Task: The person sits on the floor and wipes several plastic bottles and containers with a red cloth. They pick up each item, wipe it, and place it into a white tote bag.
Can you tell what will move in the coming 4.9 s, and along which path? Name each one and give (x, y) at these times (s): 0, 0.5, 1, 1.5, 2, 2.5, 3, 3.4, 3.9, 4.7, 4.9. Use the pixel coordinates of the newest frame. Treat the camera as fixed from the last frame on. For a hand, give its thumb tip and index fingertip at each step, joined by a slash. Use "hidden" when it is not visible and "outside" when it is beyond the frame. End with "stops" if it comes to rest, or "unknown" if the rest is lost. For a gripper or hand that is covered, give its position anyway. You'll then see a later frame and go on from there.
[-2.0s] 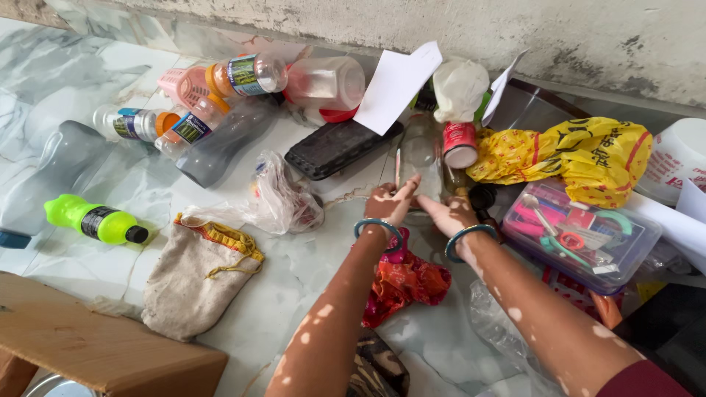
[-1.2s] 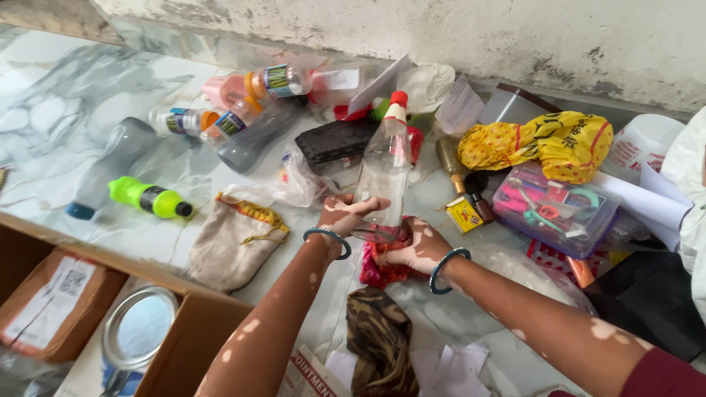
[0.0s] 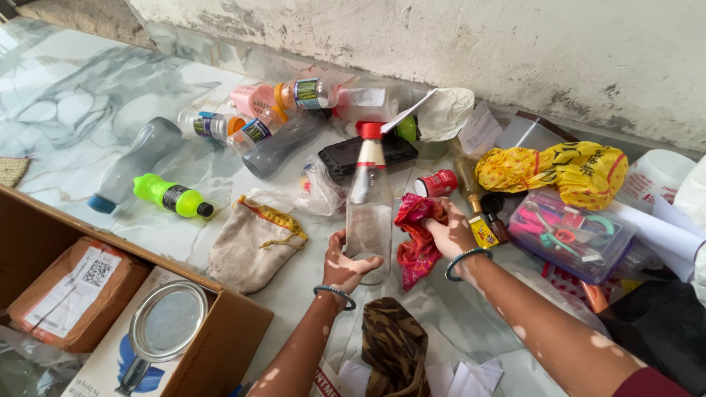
clear glass bottle with red cap: (368, 210) (368, 233) (378, 235) (362, 238) (383, 216) (373, 214) (357, 231) (377, 228) (370, 245) (377, 235) (373, 247)
red patterned cloth: (418, 235) (458, 230) (438, 223) (396, 221) (381, 229) (328, 239) (396, 199) (328, 254) (412, 219) (400, 222) (387, 221)
left hand: (379, 258)/(354, 234) (361, 278)/(337, 251) (368, 275)/(343, 238) (378, 271)/(344, 213) (370, 244)/(359, 219) (341, 261)/(320, 230) (347, 274)/(322, 230) (343, 277)/(309, 249) (347, 282)/(319, 243) (356, 262)/(325, 237) (362, 280)/(332, 246)
right hand: (427, 220)/(428, 203) (469, 212)/(469, 197) (447, 209)/(444, 187) (406, 200)/(406, 182) (375, 239)/(374, 210) (337, 259)/(314, 238) (404, 206)/(393, 187) (342, 266)/(314, 247) (422, 224)/(407, 204) (415, 232)/(392, 209) (403, 230)/(382, 209)

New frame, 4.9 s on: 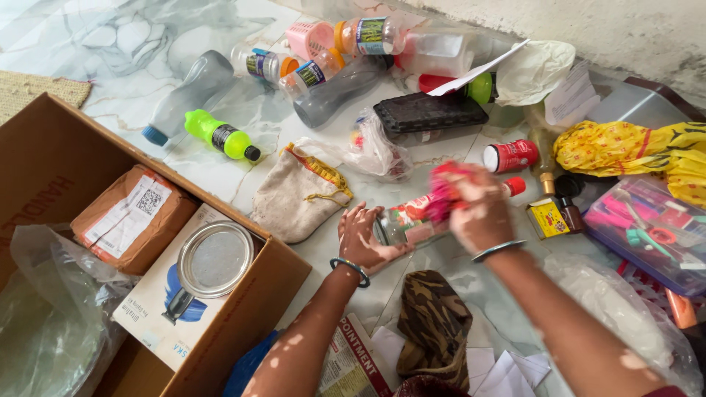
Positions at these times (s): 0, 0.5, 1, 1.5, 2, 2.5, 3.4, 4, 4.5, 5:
clear glass bottle with red cap: (425, 217) (439, 222) (467, 228) (451, 238) (438, 201) (427, 211) (436, 228) (452, 233) (455, 221) (469, 212)
red patterned cloth: (446, 191) (470, 198) (398, 233) (483, 212) (481, 189) (455, 192) (447, 202) (516, 209) (574, 192) (569, 179)
left hand: (409, 250)/(380, 211) (415, 263)/(386, 216) (421, 270)/(404, 229) (434, 275)/(401, 221) (422, 238)/(400, 190) (417, 241)/(381, 192) (428, 254)/(395, 205) (431, 271)/(401, 226) (468, 252)/(449, 199) (481, 252)/(464, 190)
right hand: (465, 204)/(445, 177) (494, 216)/(471, 186) (427, 247)/(400, 220) (499, 222)/(477, 197) (496, 196)/(482, 174) (478, 205)/(453, 176) (470, 219)/(445, 189) (539, 220)/(517, 198) (575, 204)/(584, 173) (554, 169)/(561, 164)

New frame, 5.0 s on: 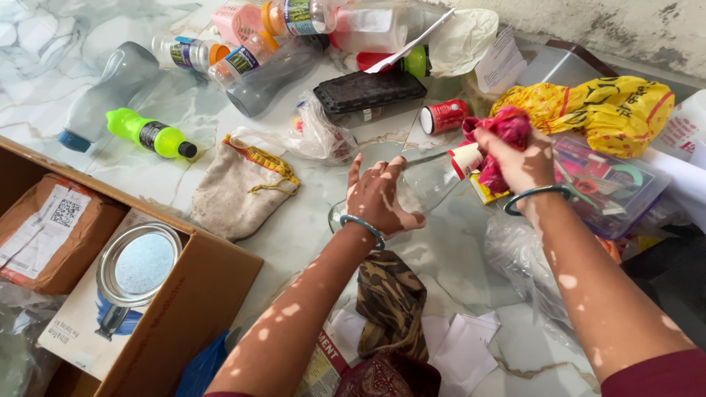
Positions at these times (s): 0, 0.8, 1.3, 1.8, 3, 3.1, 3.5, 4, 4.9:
clear glass bottle with red cap: (410, 185) (399, 143) (399, 154) (391, 174) (383, 168) (382, 168) (379, 164) (373, 167) (367, 166)
red patterned cloth: (499, 141) (442, 140) (432, 169) (445, 100) (408, 155) (406, 156) (410, 187) (402, 130) (400, 119)
left hand: (422, 224)/(401, 163) (417, 181)/(374, 130) (401, 204)/(373, 142) (414, 56)/(393, 62) (395, 128)/(393, 92) (394, 126)/(396, 89) (383, 123)/(401, 88) (389, 123)/(364, 113) (389, 128)/(361, 110)
right hand: (482, 132)/(490, 126) (452, 121)/(435, 118) (439, 153)/(427, 163) (474, 90)/(481, 56) (427, 156)/(428, 126) (412, 172)/(416, 131) (410, 192)/(424, 170) (404, 139)/(391, 104) (403, 133)/(385, 101)

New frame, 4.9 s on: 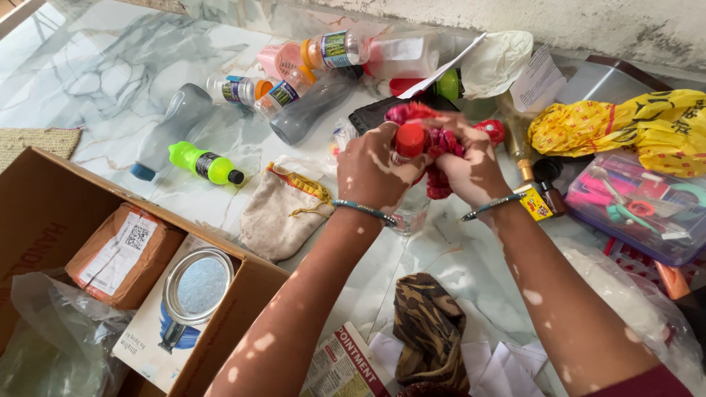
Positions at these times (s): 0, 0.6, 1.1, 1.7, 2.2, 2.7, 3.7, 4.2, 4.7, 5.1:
clear glass bottle with red cap: (409, 193) (402, 187) (432, 170) (445, 159) (407, 172) (431, 108) hidden outside outside outside
red patterned cloth: (437, 143) (466, 210) (464, 222) (443, 211) (433, 229) stops
left hand: (430, 158)/(403, 141) (369, 136)/(354, 145) (352, 127)/(352, 128) (436, 158)/(419, 124) (411, 138)/(382, 115) (435, 73)/(402, 24) unknown
right hand: (442, 160)/(425, 131) (474, 217)/(474, 198) (503, 194)/(483, 183) (454, 194)/(438, 185) (457, 210)/(473, 163) (408, 146)/(425, 60) unknown

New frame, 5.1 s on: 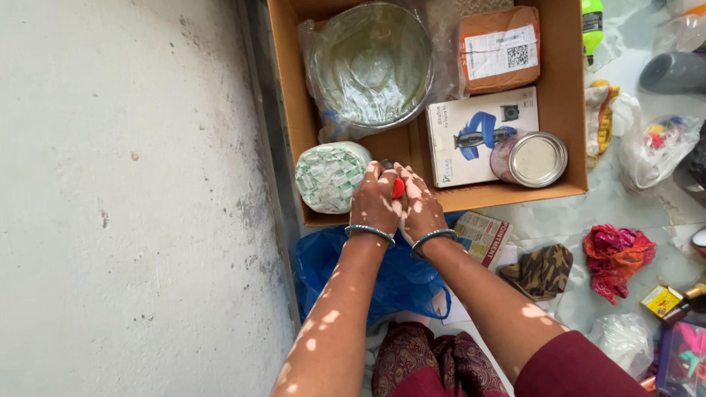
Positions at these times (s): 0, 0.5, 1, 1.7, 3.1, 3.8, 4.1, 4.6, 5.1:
clear glass bottle with red cap: (393, 179) (394, 177) (403, 219) (403, 219) hidden hidden hidden hidden hidden
grey plastic bottle with black cap: (673, 73) (673, 73) (673, 73) (673, 73) (673, 73) (691, 190) (693, 251) (692, 257) (692, 234)
orange-lidded jar with green label: outside outside outside outside outside outside outside (694, 313) outside
left hand: (396, 191)/(395, 177) (408, 205)/(406, 187) (549, 283)/(564, 260) outside (695, 126)/outside (688, 206)/(696, 164) (664, 262)/(676, 223) (637, 262)/(654, 234) (687, 165)/outside
right hand: (399, 196)/(399, 164) (402, 210)/(406, 182) (546, 286)/(546, 261) (701, 320)/outside outside outside (677, 319)/outside (677, 330)/outside outside

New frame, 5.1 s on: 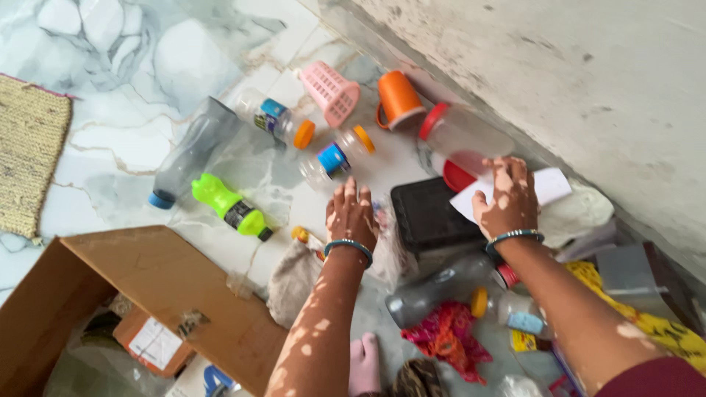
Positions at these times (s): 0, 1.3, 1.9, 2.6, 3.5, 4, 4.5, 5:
orange-lidded jar with blue and purple label: (335, 157) (484, 237) stops
orange-lidded jar with blue and green label: (275, 118) (275, 118) (275, 118) (272, 110) (470, 255) (505, 310) (470, 312) (470, 312)
clear container with red lid: (466, 137) (557, 270) (534, 290) stops
pink perforated plastic basket: (330, 93) (330, 93) (330, 93) (317, 86) (532, 253) (565, 311) (562, 289) (562, 289)
left hand: (372, 218)/(364, 183) (472, 259)/(467, 215) (437, 198)/(419, 157) (285, 124)/(292, 98) (459, 255)/(472, 235) (500, 339)/(506, 291) (475, 275)/(470, 227) (309, 195)/(304, 172)
right hand: (480, 192)/(487, 163) (547, 297)/(597, 252) (553, 235)/(546, 201) (325, 84)/(323, 75) (584, 246)/(579, 247) (625, 315)/(621, 312) (580, 253)/(559, 246) (423, 150)/(420, 117)

